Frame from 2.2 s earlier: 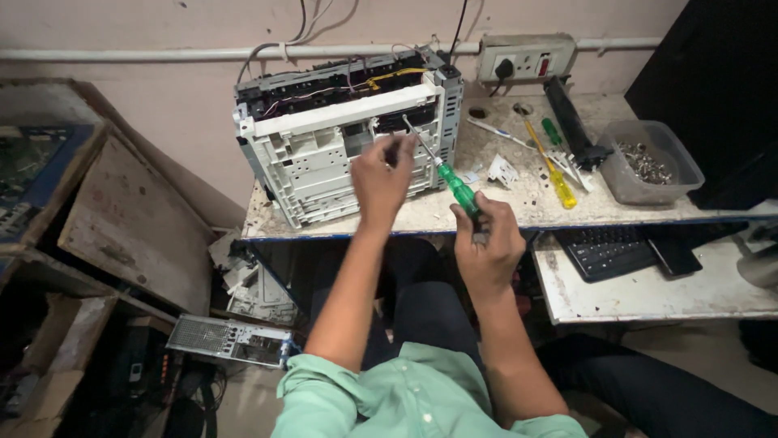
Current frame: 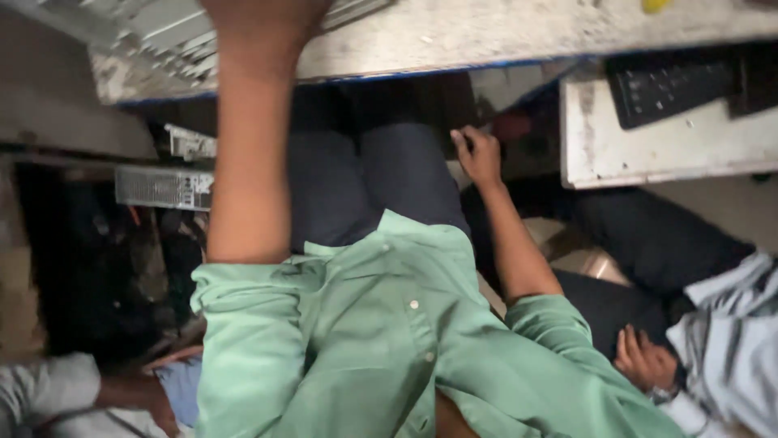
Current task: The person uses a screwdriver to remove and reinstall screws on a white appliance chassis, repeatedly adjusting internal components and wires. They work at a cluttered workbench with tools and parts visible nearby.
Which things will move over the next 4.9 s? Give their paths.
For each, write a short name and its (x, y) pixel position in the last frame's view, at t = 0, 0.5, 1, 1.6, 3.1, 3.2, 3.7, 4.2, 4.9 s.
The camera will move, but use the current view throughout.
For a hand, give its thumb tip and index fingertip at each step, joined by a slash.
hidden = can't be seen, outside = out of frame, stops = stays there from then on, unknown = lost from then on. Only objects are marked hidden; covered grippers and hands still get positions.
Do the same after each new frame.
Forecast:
green-handled long screwdriver: hidden hidden hidden (297, 265) (96, 247) (33, 226) (411, 55) (437, 14) outside

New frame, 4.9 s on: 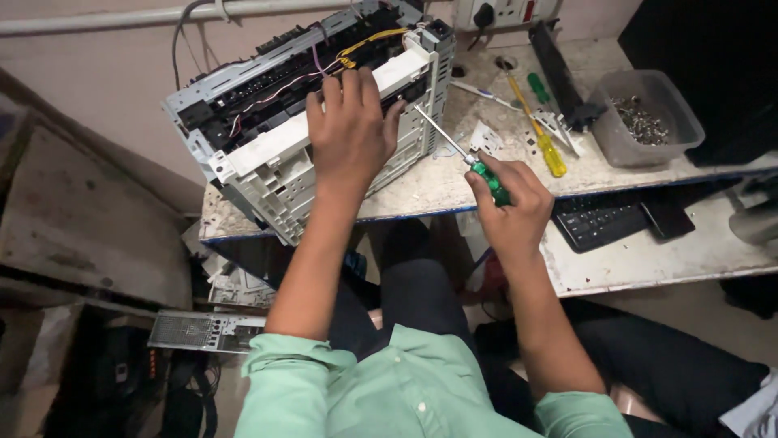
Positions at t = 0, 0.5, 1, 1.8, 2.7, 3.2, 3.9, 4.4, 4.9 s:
green-handled long screwdriver: (473, 162) (461, 159) (454, 151) (459, 151) (468, 151) (465, 146) (460, 151) stops
left hand: (399, 103)/(358, 68) (398, 105)/(358, 70) (400, 106)/(360, 73) (402, 105)/(360, 69) (402, 106)/(362, 69) (402, 111)/(363, 69) (394, 113)/(366, 73) (392, 120)/(368, 78) (388, 116)/(365, 72)
right hand: (471, 174)/(483, 153) (458, 165)/(472, 147) (471, 150)/(463, 140) (460, 153)/(479, 138) (467, 156)/(478, 140) (467, 153)/(483, 140) (463, 155)/(475, 142) (458, 154)/(468, 148) (459, 150)/(461, 147)

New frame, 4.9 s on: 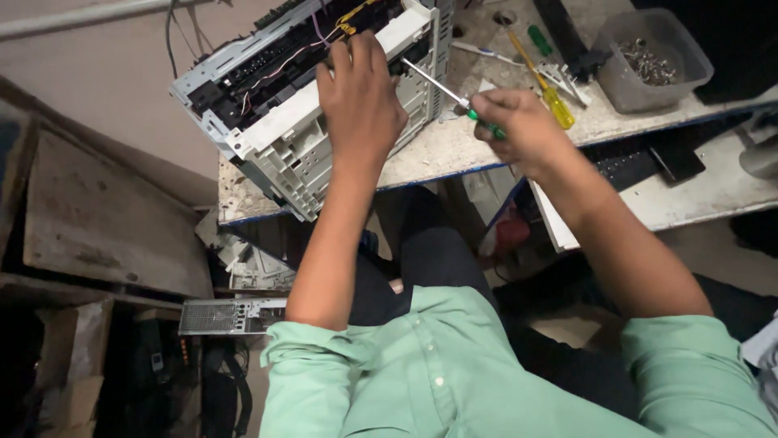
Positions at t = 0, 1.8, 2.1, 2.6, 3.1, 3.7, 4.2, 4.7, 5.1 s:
green-handled long screwdriver: (468, 108) (582, 83) (551, 63) (509, 92) stops
white printer chassis: (316, 91) (310, 112) (314, 100) (334, 94) (321, 106) (320, 108) (323, 104) stops
small white plastic bracket: (492, 97) (492, 97) (492, 97) (484, 95) (407, 135) (354, 109) (363, 110) (355, 99) (358, 103)
left hand: (393, 81)/(366, 36) (383, 83)/(364, 58) (383, 87)/(356, 45) (319, 97)/(298, 63) (249, 116)/(254, 117) (252, 115)/(261, 118) stops
right hand: (467, 109)/(468, 106) (573, 103)/(585, 80) (533, 101)/(528, 82) (483, 124)/(475, 88) (403, 149)/(415, 124) (375, 109)/(364, 96) (373, 102)/(374, 90) (374, 100)/(363, 95) (385, 95)/(370, 97)

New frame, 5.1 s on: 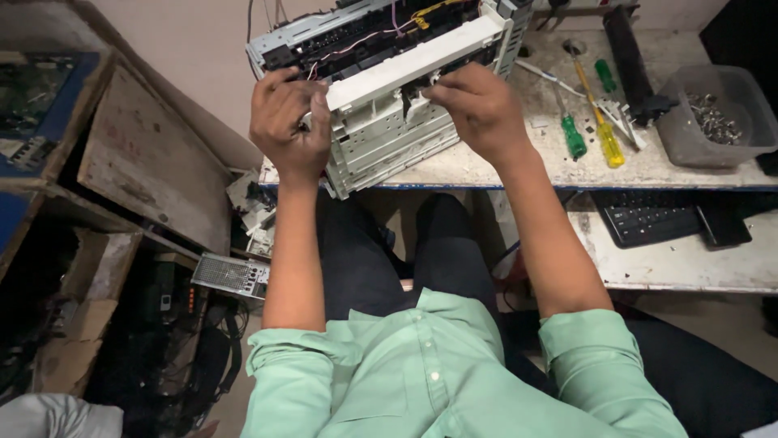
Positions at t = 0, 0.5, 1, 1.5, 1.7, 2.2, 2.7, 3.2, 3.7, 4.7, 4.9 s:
left hand: (316, 88)/(326, 95) (315, 88)/(324, 90) (316, 92)/(323, 94) (316, 92)/(325, 92) (314, 93)/(323, 92) (315, 95)/(322, 94) (317, 94)/(323, 96) (314, 94)/(322, 94) (319, 95)/(320, 92) (380, 105)/(360, 63) (379, 101)/(361, 66)
right hand: (443, 95)/(428, 93) (423, 83)/(419, 80) (417, 89)/(431, 54) (398, 105)/(429, 55) (397, 106)/(429, 51) (408, 103)/(429, 48) (409, 111)/(430, 50) (411, 113)/(430, 44) (410, 112)/(430, 51) (412, 98)/(430, 54) unknown

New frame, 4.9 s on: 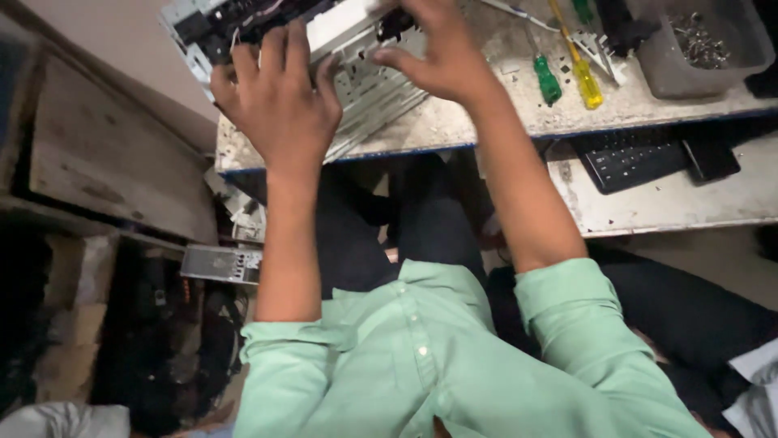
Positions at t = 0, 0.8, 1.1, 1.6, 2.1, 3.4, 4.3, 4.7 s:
green-handled long screwdriver: (540, 58) (539, 55) (526, 61) (540, 55) (539, 58) (350, 35) outside outside
white printer chassis: (316, 51) (323, 47) (324, 45) (323, 42) (322, 41) (323, 40) (323, 35) (321, 26)

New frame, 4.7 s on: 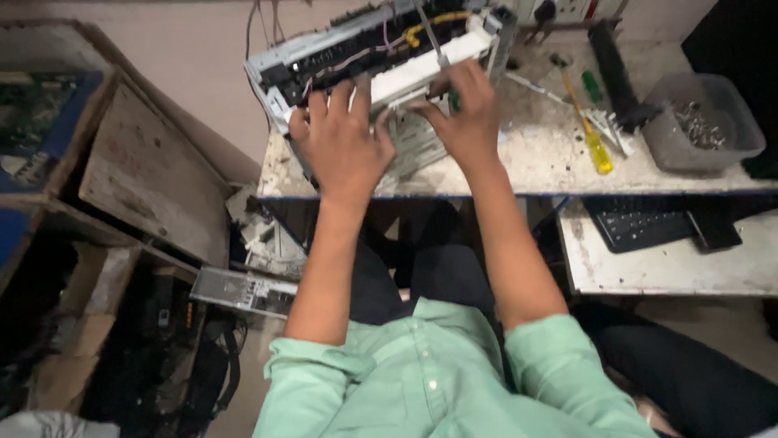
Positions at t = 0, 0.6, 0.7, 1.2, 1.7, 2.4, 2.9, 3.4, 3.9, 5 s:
green-handled long screwdriver: (445, 66) (453, 177) (451, 175) (448, 172) (442, 162) (447, 169) (455, 160) (455, 155) (453, 162) (444, 172)
left hand: (381, 113)/(363, 76) (380, 112)/(363, 76) (380, 112)/(364, 77) (381, 117)/(366, 78) (387, 117)/(368, 78) (399, 110)/(361, 75) stops
right hand: (414, 105)/(443, 92) (450, 191)/(455, 166) (447, 188)/(452, 162) (442, 184)/(447, 159) (451, 186)/(440, 159) (442, 177)/(452, 160) (447, 169)/(461, 158) (448, 162)/(463, 153) (445, 170)/(462, 161) (435, 178)/(454, 166)

